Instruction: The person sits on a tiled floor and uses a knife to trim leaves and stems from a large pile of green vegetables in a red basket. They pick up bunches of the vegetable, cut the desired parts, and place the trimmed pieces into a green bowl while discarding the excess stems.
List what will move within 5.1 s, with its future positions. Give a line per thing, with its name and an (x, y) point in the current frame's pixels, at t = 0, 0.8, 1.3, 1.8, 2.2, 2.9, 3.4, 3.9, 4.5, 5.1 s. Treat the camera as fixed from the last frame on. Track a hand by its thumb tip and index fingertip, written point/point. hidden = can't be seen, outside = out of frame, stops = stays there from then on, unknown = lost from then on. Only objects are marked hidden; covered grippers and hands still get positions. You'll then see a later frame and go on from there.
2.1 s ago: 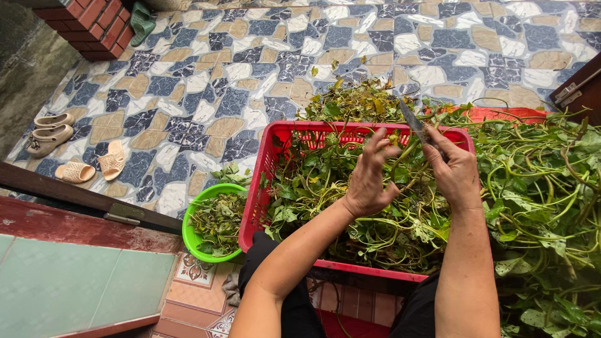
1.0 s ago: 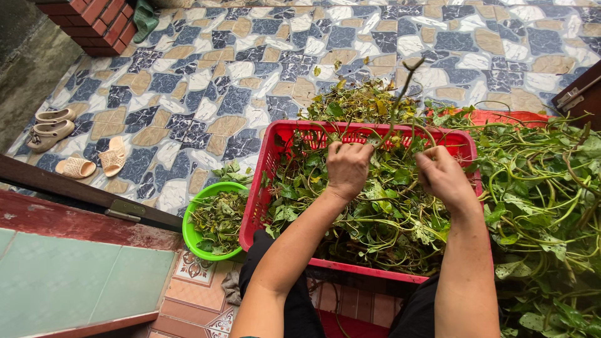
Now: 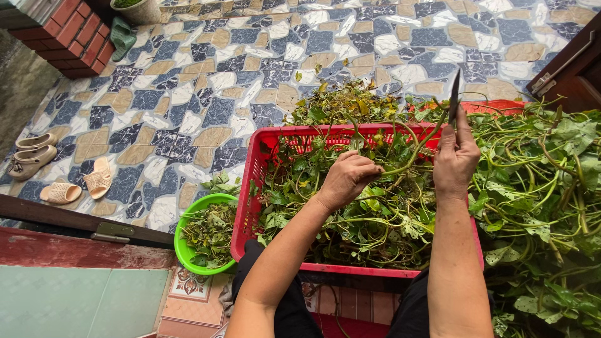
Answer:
black-handled knife: (453, 115) (400, 132) (421, 122) (399, 154) (389, 160) (386, 136) (398, 148) (467, 193) (442, 162) (418, 130)
thick forked vine stem: (415, 150) (391, 123) (383, 123) (375, 134) (363, 134) (400, 147) (397, 155) hidden hidden hidden
thin vine stem: hidden hidden hidden hidden hidden hidden hidden (365, 184) (385, 141) (404, 147)
left hand: (378, 178)/(379, 171) (348, 145)/(358, 151) (344, 144)/(354, 149) (350, 148)/(359, 153) (363, 158)/(358, 155) (367, 157)/(370, 154) (383, 158)/(385, 153) (368, 195)/(368, 192) (368, 152)/(367, 150) (399, 154)/(401, 154)
right hand: (445, 123)/(458, 102) (399, 141)/(422, 105) (420, 136)/(424, 121) (405, 140)/(389, 132) (389, 152)/(390, 129) (391, 147)/(403, 136) (396, 164)/(403, 156) (486, 132)/(509, 129) (401, 155)/(404, 125) (420, 137)/(433, 133)

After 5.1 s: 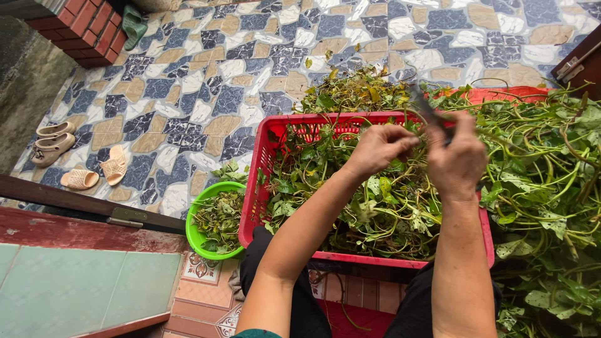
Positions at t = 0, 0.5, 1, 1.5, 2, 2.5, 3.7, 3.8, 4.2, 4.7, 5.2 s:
black-handled knife: (434, 118) (416, 135) (429, 132) (405, 157) (398, 160) (406, 164) (449, 114) (449, 114) (432, 139) (422, 128) (417, 119)
thin vine stem: (418, 136) (399, 121) (392, 144) (362, 134) (358, 131) (382, 112) hidden hidden hidden hidden hidden
withered brown leaf: hidden hidden hidden (352, 169) (352, 169) hidden (361, 153) (356, 127) hidden hidden hidden
left hand: (412, 143)/(414, 144) (394, 130)/(397, 126) (385, 157)/(388, 157) (336, 123)/(342, 127) (330, 125)/(338, 126) (367, 142)/(362, 141) (361, 151)/(357, 154) (353, 132)/(351, 131) (345, 180)/(349, 175) (355, 160)/(350, 159) (339, 165)/(345, 161)
right hand: (436, 126)/(450, 121) (398, 147)/(400, 127) (416, 134)/(409, 128) (403, 135)/(392, 127) (392, 144)/(384, 131) (398, 138)/(393, 127) (446, 116)/(464, 99) (446, 117)/(460, 102) (431, 121)/(430, 115) (419, 121)/(418, 117) (415, 124)/(415, 119)

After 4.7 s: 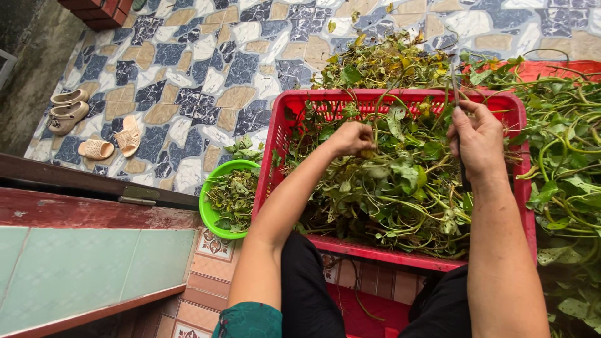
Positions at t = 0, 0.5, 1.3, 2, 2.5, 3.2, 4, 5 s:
black-handled knife: (458, 117) (452, 107) (437, 113) (428, 135) (458, 122) (500, 115) (495, 124) (466, 109)
long curved vine stem: (374, 155) (372, 152) (393, 142) (407, 139) (434, 149) (438, 106) (446, 134) (438, 126)
left hand: (374, 147)/(368, 145) (355, 151)/(363, 148) (380, 133)/(385, 130) (399, 131)/(406, 122) (350, 188)/(362, 176) (393, 108)/(396, 103) (424, 139)/(415, 132) (413, 143)/(416, 138)
right hand: (456, 109)/(454, 104) (450, 113)/(449, 106) (436, 117)/(434, 110) (413, 139)/(409, 142) (443, 122)/(442, 129) (487, 107)/(488, 114) (481, 114)/(479, 125) (458, 117)/(448, 106)

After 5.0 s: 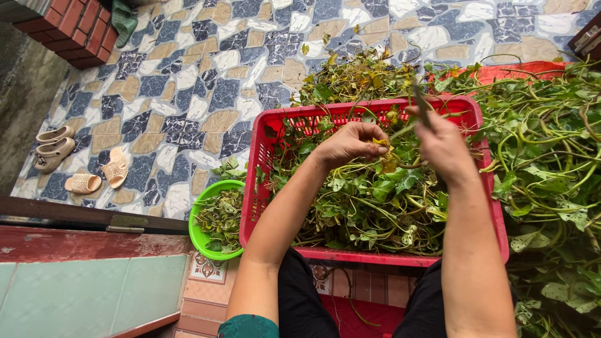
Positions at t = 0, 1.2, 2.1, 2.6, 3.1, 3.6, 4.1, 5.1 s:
black-handled knife: (424, 115) (402, 142) (447, 136) (443, 124) (407, 129) (373, 134) (367, 141) (368, 136)
long curved vine stem: (402, 131) (388, 128) (412, 154) (367, 93) (362, 113) (364, 149) (362, 135) (345, 138)
left hand: (381, 149)/(384, 144) (351, 106)/(351, 104) (386, 171)/(397, 158) (354, 120)/(356, 113) (354, 138)/(356, 134) (368, 147)/(371, 143) (360, 143)/(369, 142) (340, 130)/(347, 127)
right hand: (418, 123)/(409, 113) (386, 140)/(383, 136) (444, 122)/(430, 116) (440, 120)/(444, 118) (397, 135)/(409, 103) (381, 142)/(381, 122) (370, 154)/(370, 121) (374, 147)/(367, 129)

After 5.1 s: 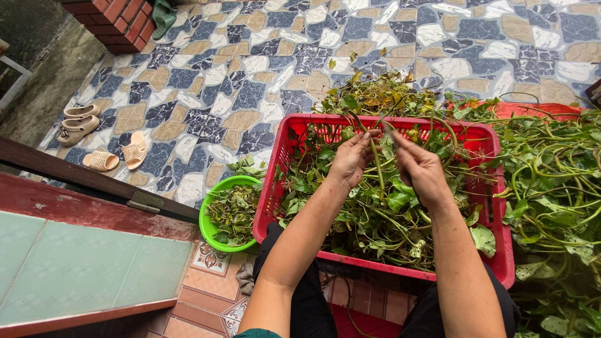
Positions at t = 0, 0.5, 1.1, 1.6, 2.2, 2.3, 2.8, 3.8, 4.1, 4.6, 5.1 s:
black-handled knife: (396, 141) (402, 150) (553, 116) (478, 177) (511, 135) (486, 142) (438, 150) (430, 155) (439, 143) (461, 148) (463, 150)
vine stem with yellowed leaves: hidden hidden (381, 162) (384, 161) (440, 117) (456, 120) (416, 126) (414, 153) (438, 171) (443, 164) (437, 163)
yellow-green leaf: hidden hidden hidden hidden (410, 147) (438, 163) (401, 143) (388, 140) (341, 76) (408, 20) hidden
left hand: (367, 134)/(375, 132) (366, 133)/(368, 136) (372, 158)/(368, 154) (377, 146)/(379, 146) (455, 83)/(458, 83) (467, 89)/(471, 87) (398, 90)/(403, 88) (388, 143)/(392, 144) (340, 75)/(347, 71) (397, 70)/(379, 29) (415, 134)/(426, 119)
right hand: (401, 152)/(395, 135) (406, 159)/(424, 124) (535, 130)/(592, 129) (489, 126)/(486, 120) (498, 131)/(493, 118) (466, 141)/(465, 121) (418, 159)/(416, 141) (410, 165)/(412, 162) (424, 156)/(424, 157) (442, 146)/(442, 146) (446, 143)/(443, 143)

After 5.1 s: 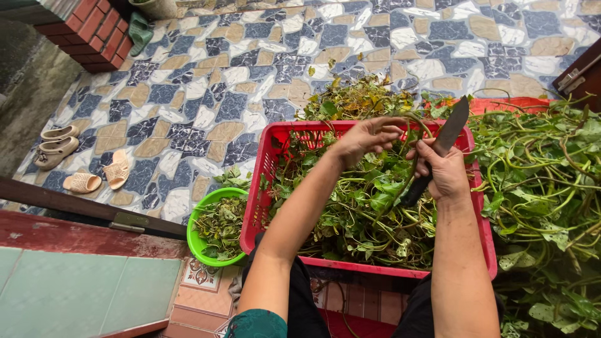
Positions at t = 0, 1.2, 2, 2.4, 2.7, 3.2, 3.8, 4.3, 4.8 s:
black-handled knife: (438, 150) (426, 148) (403, 147) (388, 169) (392, 147) (396, 151) (398, 145) (439, 122) (409, 154)
vine stem with yellowed leaves: (414, 164) (376, 143) (339, 132) (335, 131) (338, 128) (341, 130) (385, 146) (411, 168) (416, 136)
left hand: (392, 137)/(401, 121) (376, 160)/(378, 157) (351, 138)/(351, 136) (348, 137)/(349, 132) (361, 143)/(364, 138) (349, 138)/(352, 133) (372, 171)/(384, 166) (384, 183)/(393, 178) (399, 151)/(404, 142)
right hand: (421, 145)/(419, 144) (414, 141)/(406, 134) (399, 146)/(395, 133) (385, 157)/(378, 144) (392, 149)/(387, 139) (397, 146)/(394, 153) (402, 159)/(432, 111) (440, 133)/(455, 132) (411, 147)/(400, 141)

